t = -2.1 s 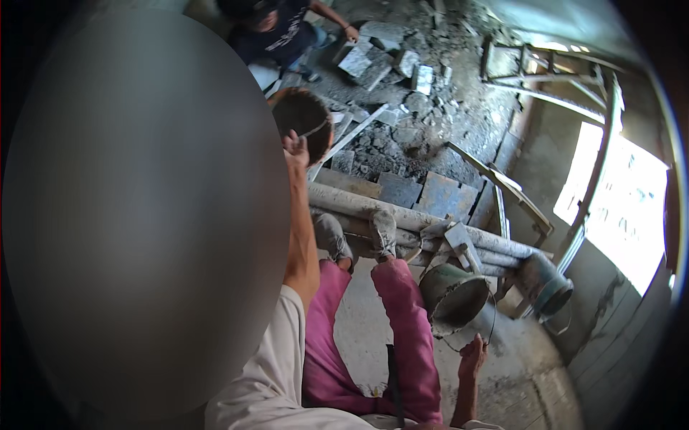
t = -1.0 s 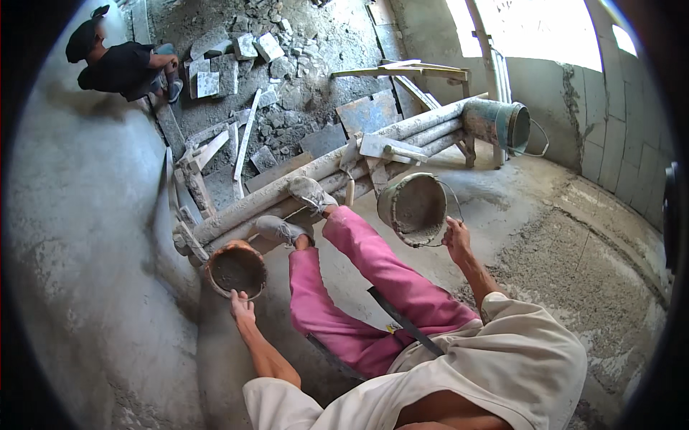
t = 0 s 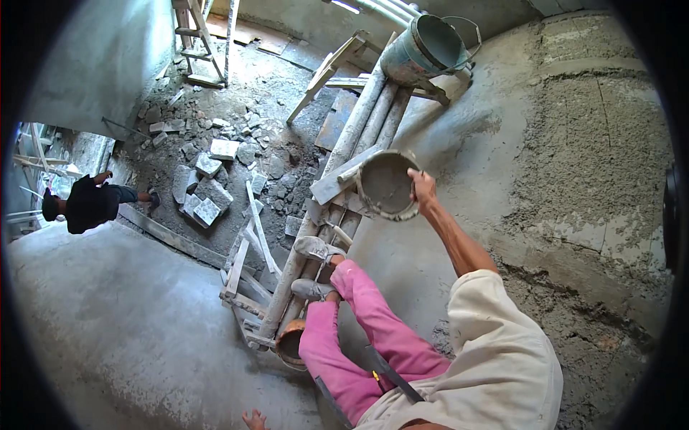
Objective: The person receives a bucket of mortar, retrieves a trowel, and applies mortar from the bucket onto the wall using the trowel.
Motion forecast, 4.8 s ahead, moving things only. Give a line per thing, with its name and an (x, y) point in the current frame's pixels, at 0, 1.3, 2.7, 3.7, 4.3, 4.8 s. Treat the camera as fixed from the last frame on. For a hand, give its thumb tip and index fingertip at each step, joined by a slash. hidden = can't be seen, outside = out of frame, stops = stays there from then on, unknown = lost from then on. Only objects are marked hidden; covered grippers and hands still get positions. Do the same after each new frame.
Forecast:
small dark green mortar bucket: (389, 184) (381, 125) stops
pointed trowel with wooden handle: (335, 228) (320, 218) (472, 216) (439, 48) (433, 54) hidden
left hand: (252, 406)/(245, 408) (313, 361)/(286, 362) (259, 375)/(245, 369) (342, 355)/(320, 364) (329, 325)/(308, 322) (371, 169)/(362, 162)
right hand: (410, 170)/(415, 179) (337, 244)/(342, 231) (453, 244)/(464, 224) (433, 56)/(437, 52) (433, 59)/(434, 59) (436, 53)/(438, 53)

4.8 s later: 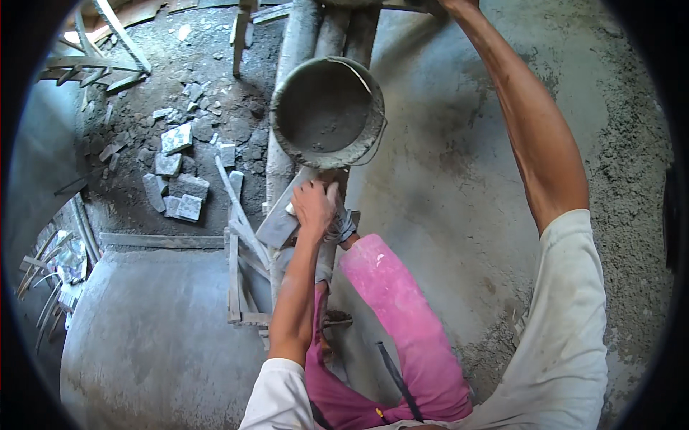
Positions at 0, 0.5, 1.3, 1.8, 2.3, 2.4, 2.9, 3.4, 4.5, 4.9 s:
pointed trowel with wooden handle: hidden hidden (126, 400) hidden hidden hidden hidden outside (248, 425) (245, 425)
rectangular plastering float: (286, 212) (282, 221) outside outside outside hidden (648, 225) outside hidden hidden
left hand: (334, 187)/(319, 176) (321, 193)/(318, 176) (242, 423)/(197, 398) outside unknown
right hand: outside outside outside/(370, 395) outside unknown

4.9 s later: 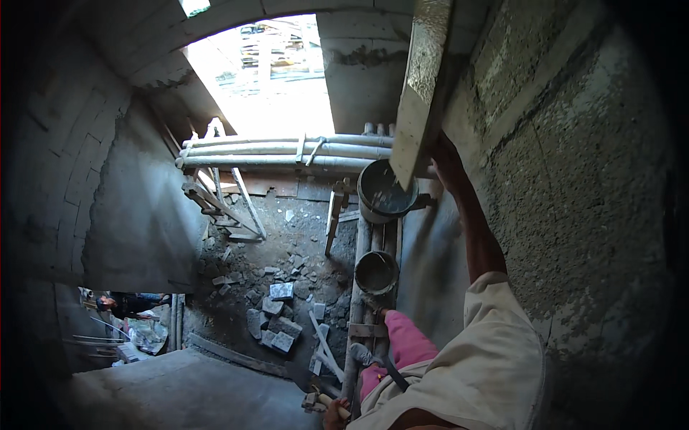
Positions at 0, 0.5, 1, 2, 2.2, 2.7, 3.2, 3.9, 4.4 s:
pointed trowel with wooden handle: (312, 389) (317, 400) (309, 393) (337, 399) (337, 396) (337, 393) (335, 403) (331, 361) (284, 405)
rectangular plastering float: (422, 86) (451, 73) (443, 123) (376, 176) (374, 177) (407, 151) (401, 188) (366, 224) hidden
left hand: (340, 398)/(343, 401) (340, 406)/(344, 408) (334, 409)/(340, 410) (370, 402)/(377, 406) (368, 402)/(374, 406) (358, 399)/(365, 403) (362, 408)/(370, 411) (368, 377)/(368, 377) outside
right hand: (425, 140)/(421, 136) (434, 138)/(432, 128) (419, 165)/(422, 149) (391, 196)/(393, 189) (389, 198)/(391, 191) (398, 163)/(409, 157) (401, 199)/(408, 192) (371, 353)/(362, 350) (318, 401)/(312, 396)

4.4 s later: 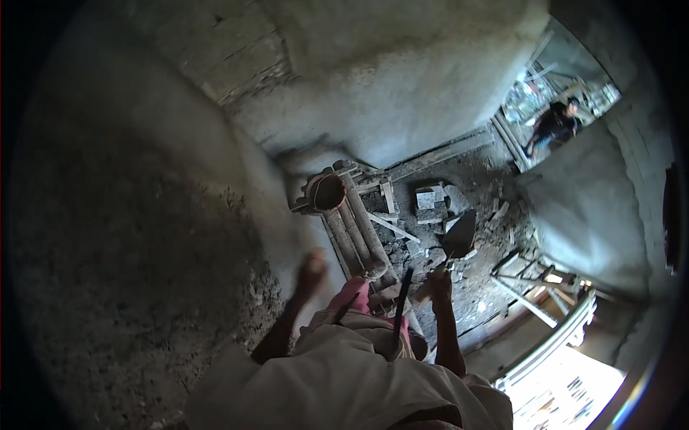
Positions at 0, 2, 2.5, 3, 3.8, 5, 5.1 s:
pointed trowel with wooden handle: (454, 245) (273, 93) (262, 108) (243, 97) outside outside (286, 4)
right hand: (430, 273)/(435, 270) (285, 91)/(277, 88) (276, 106)/(274, 103) (260, 102)/(258, 98) outside outside (314, 3)/outside

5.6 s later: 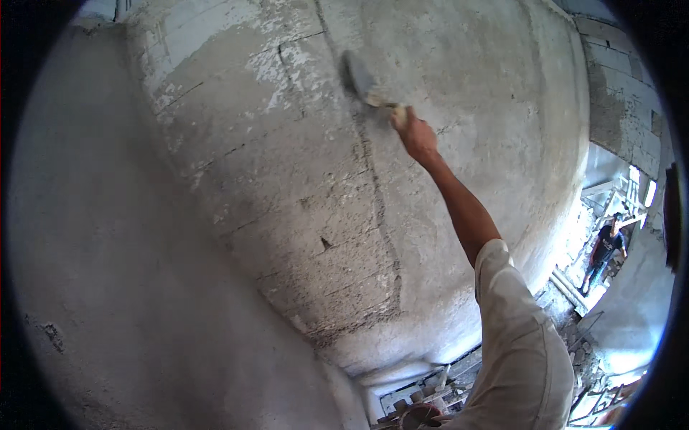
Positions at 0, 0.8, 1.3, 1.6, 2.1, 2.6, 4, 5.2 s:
pointed trowel with wooden handle: (369, 89) (372, 79) (356, 102) (355, 96) (371, 108) hidden (442, 252) (427, 218)
left hand: outside outside outside outside outside outside (205, 422)/(175, 401) (210, 424)/(182, 407)
right hand: (388, 113)/(404, 110) (384, 108)/(401, 108) (370, 131)/(387, 125) (373, 124)/(392, 122) (392, 132)/(395, 143) (459, 116)/(461, 109) (459, 263)/(456, 258) (440, 241)/(435, 234)

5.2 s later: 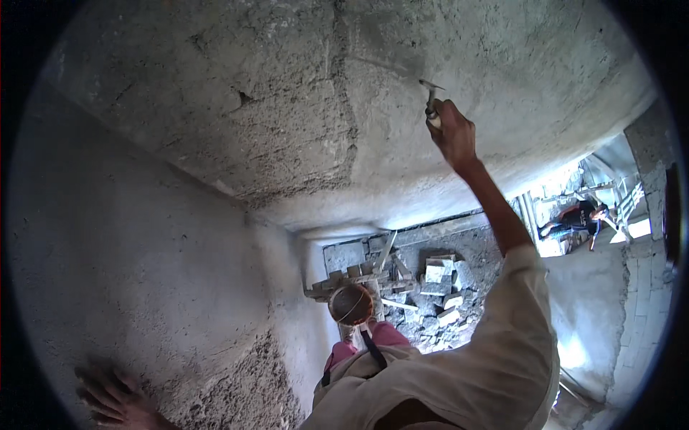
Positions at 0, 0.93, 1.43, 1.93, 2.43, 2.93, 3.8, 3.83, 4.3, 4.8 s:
pointed trowel with wooden handle: (422, 83) (399, 179) (379, 267) (177, 399) (193, 384) (219, 355) (192, 258) (163, 259) (123, 255) hidden
right hand: (432, 122)/(427, 110) (420, 198)/(418, 194) (402, 292)/(397, 282) (219, 413)/(210, 392) (217, 403)/(216, 387) (247, 381)/(247, 370) (212, 304)/(223, 283) (185, 299)/(195, 270) (141, 281)/(141, 246) (359, 325)/(360, 312)

